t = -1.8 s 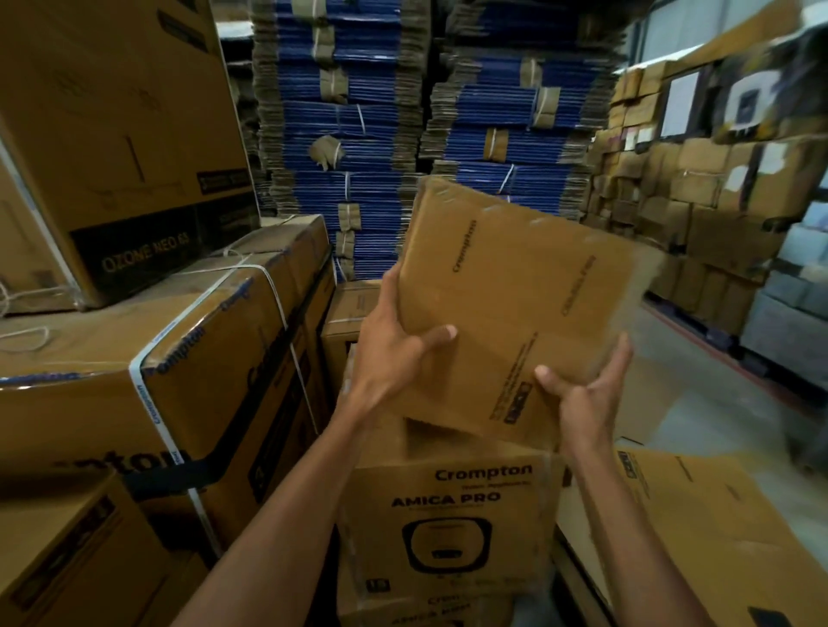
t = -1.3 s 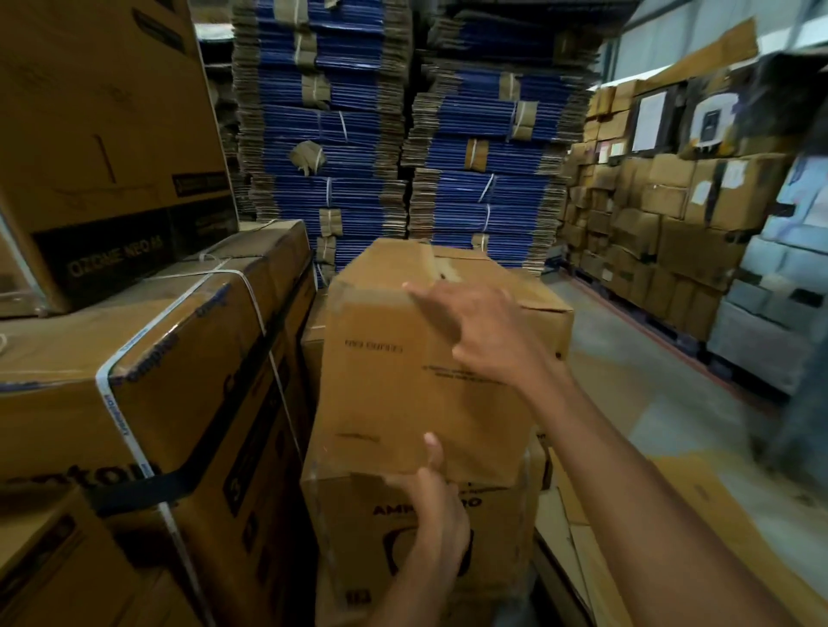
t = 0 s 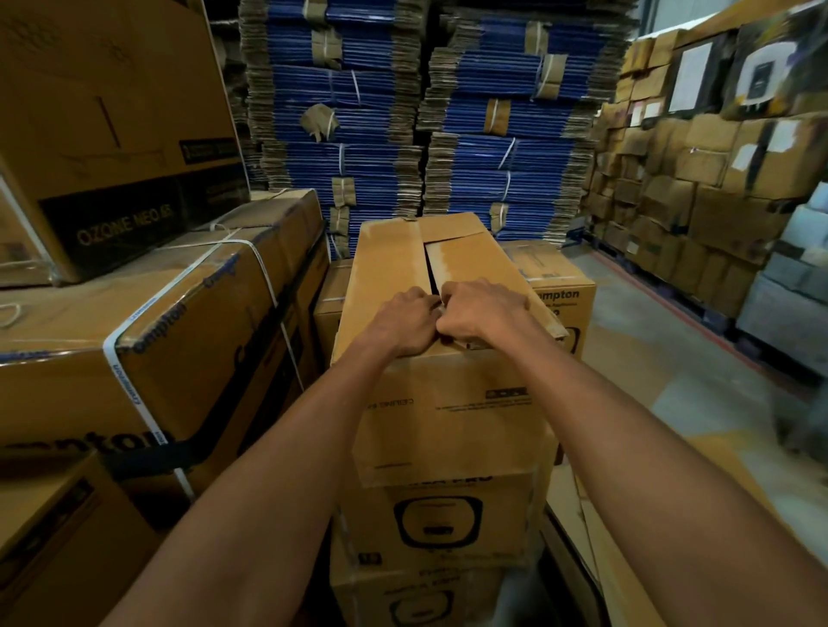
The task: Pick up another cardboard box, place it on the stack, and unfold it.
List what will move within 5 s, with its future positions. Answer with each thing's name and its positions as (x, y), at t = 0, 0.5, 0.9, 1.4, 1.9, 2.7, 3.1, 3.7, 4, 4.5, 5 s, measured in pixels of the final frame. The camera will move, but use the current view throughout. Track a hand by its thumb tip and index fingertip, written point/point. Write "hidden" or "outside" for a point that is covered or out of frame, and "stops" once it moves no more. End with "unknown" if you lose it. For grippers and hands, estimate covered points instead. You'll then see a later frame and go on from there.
brown Crompton ceiling fan box with torn tape marks: (446, 336) (445, 340) (447, 340) (448, 347) (442, 349) (445, 341) (443, 346) (484, 341) (482, 343) (513, 341) (509, 346)
left hand: (441, 311)/(437, 311) (436, 305)/(436, 299) (479, 322)/(450, 291) (503, 338)/(473, 287) (487, 309)/(491, 227) (465, 343)/(457, 344) (312, 292)/(318, 267) (489, 375)/(483, 318) (430, 343)/(421, 311) (462, 330)/(425, 345) (341, 308)/(296, 306)
right hand: (444, 322)/(445, 304) (435, 313)/(431, 288) (462, 277)/(464, 284) (478, 255)/(480, 261) (495, 251)/(500, 277) (455, 407)/(451, 345) (481, 391)/(477, 351) (481, 372)/(487, 346) (586, 371)/(575, 349) (480, 361)/(487, 335) (482, 365)/(495, 346)

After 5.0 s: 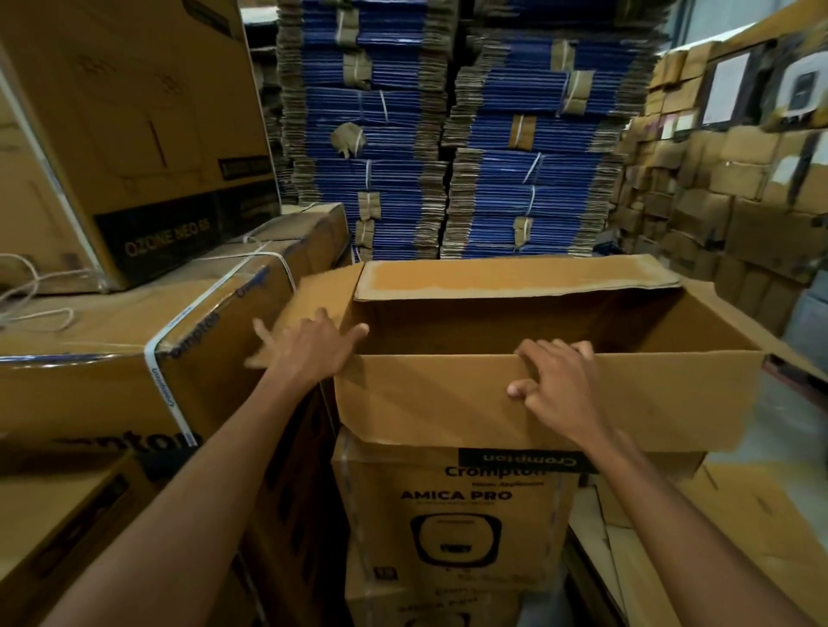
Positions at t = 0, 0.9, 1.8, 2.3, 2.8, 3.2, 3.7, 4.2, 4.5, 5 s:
brown Crompton ceiling fan box with torn tape marks: (530, 362) (537, 372) (522, 371) (533, 358) (504, 355) (506, 360) (508, 291) (495, 380) (500, 386) (489, 356)
left hand: (364, 320)/(321, 317) (383, 337)/(352, 318) (383, 348)/(356, 323) (377, 322)/(372, 332) (343, 421)/(349, 415) (373, 466)/(371, 444) (369, 351)/(331, 332) (368, 387)/(317, 375) (374, 406)/(330, 395) (368, 356)/(333, 313)
right hand: (503, 380)/(515, 362) (489, 334)/(499, 301) (478, 289)/(481, 248) (531, 314)/(528, 309) (791, 442)/(762, 426) (672, 469)/(685, 448) (691, 355)/(706, 341) (646, 381)/(657, 376) (641, 404)/(664, 392) (651, 328)/(649, 295)

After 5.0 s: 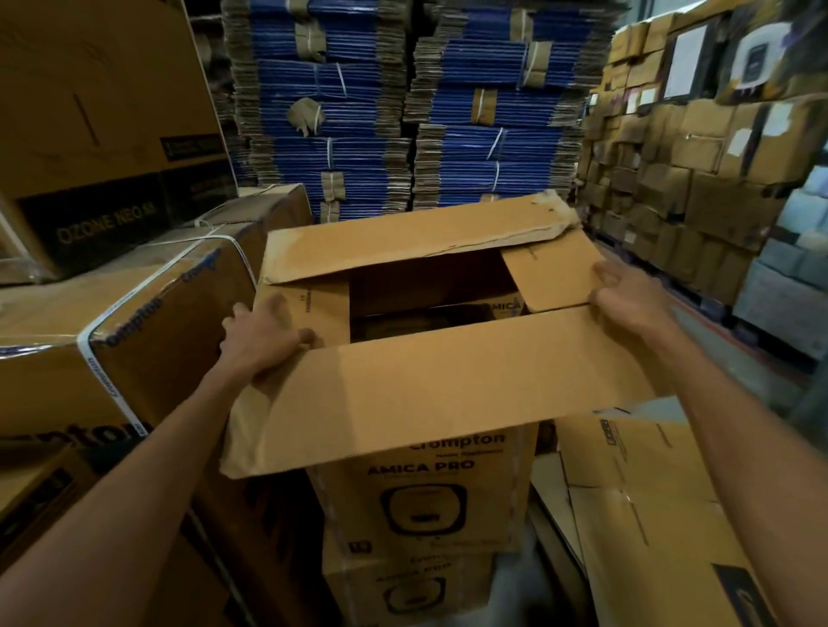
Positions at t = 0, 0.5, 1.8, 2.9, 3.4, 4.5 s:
brown Crompton ceiling fan box with torn tape marks: (440, 330) (442, 320) (419, 307) (412, 325) (432, 309) (444, 303)
left hand: (318, 335)/(282, 294) (316, 308)/(291, 295) (327, 268)/(307, 238) (319, 291)/(298, 265) (360, 307)/(352, 307) (306, 299)/(312, 306)
right hand: (593, 295)/(592, 264) (439, 311)/(456, 305) (438, 300)/(463, 303) (534, 262)/(564, 253) (470, 263)/(495, 295) (474, 290)/(476, 276)

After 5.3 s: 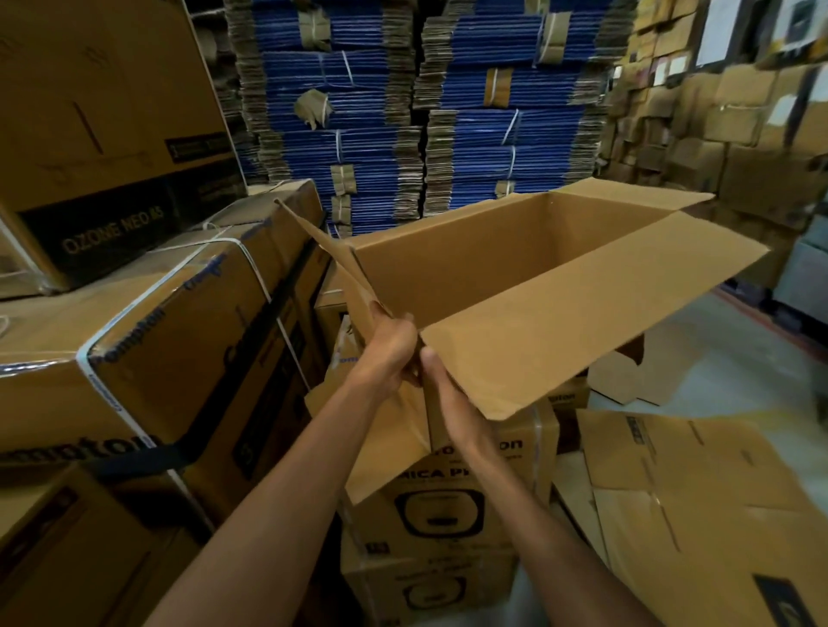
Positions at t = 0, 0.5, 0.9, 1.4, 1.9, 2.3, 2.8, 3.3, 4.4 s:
brown Crompton ceiling fan box with torn tape marks: (511, 310) (507, 312) (456, 341) (430, 378) (448, 375) (482, 391) (638, 407) outside (731, 626)
left hand: (406, 316)/(403, 304) (410, 328)/(429, 347) (342, 352)/(377, 343) (345, 403)/(379, 404) (374, 420)/(384, 398) (382, 448)/(379, 423) (525, 483)/(519, 451) outside/(793, 610) outside
right hand: (423, 348)/(426, 340) (426, 324)/(436, 333) (324, 323)/(343, 362) (319, 466)/(330, 433) (515, 498)/(517, 480) (629, 498)/(614, 486) outside outside outside

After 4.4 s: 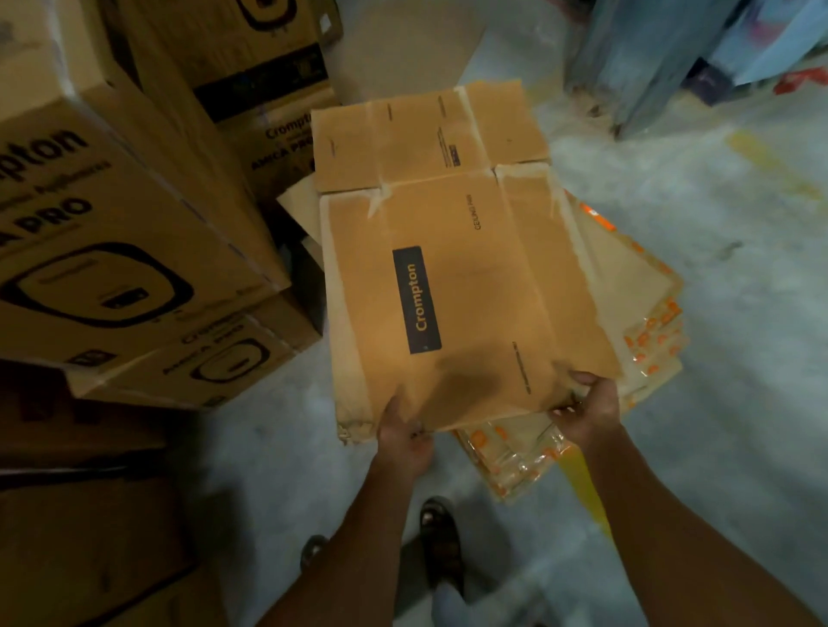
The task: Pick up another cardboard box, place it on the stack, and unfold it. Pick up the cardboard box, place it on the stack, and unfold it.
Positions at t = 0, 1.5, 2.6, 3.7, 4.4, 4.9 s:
brown Crompton ceiling fan box with torn tape marks: (455, 271) hidden hidden outside stops

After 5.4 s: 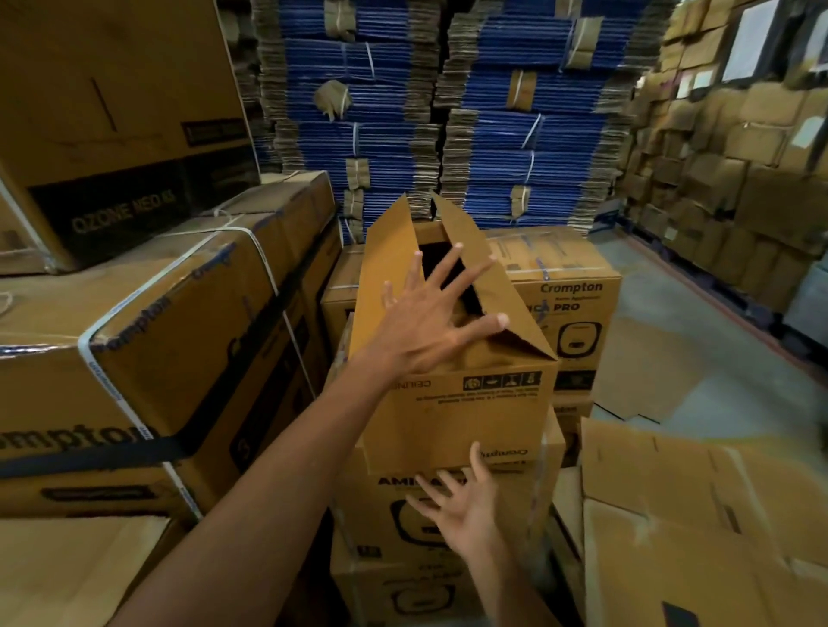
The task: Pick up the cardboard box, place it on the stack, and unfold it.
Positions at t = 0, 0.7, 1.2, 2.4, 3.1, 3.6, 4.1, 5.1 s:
brown Crompton ceiling fan box: (446, 336) (462, 279) (448, 340) (461, 339) (480, 337) (465, 336) (465, 353) (474, 331)
left hand: (504, 321)/(491, 258) (416, 282)/(384, 227) (438, 444)/(446, 451) (473, 332)/(463, 312) (492, 350)/(476, 294) (499, 353)/(496, 302) (463, 380)/(475, 369) (372, 346)/(356, 314)
right hand: (469, 446)/(461, 465) (481, 300)/(547, 279) (409, 391)/(388, 340) (505, 296)/(498, 274) (609, 359)/(607, 363) (570, 250)/(527, 306) (466, 422)/(483, 393) (550, 405)/(555, 377)

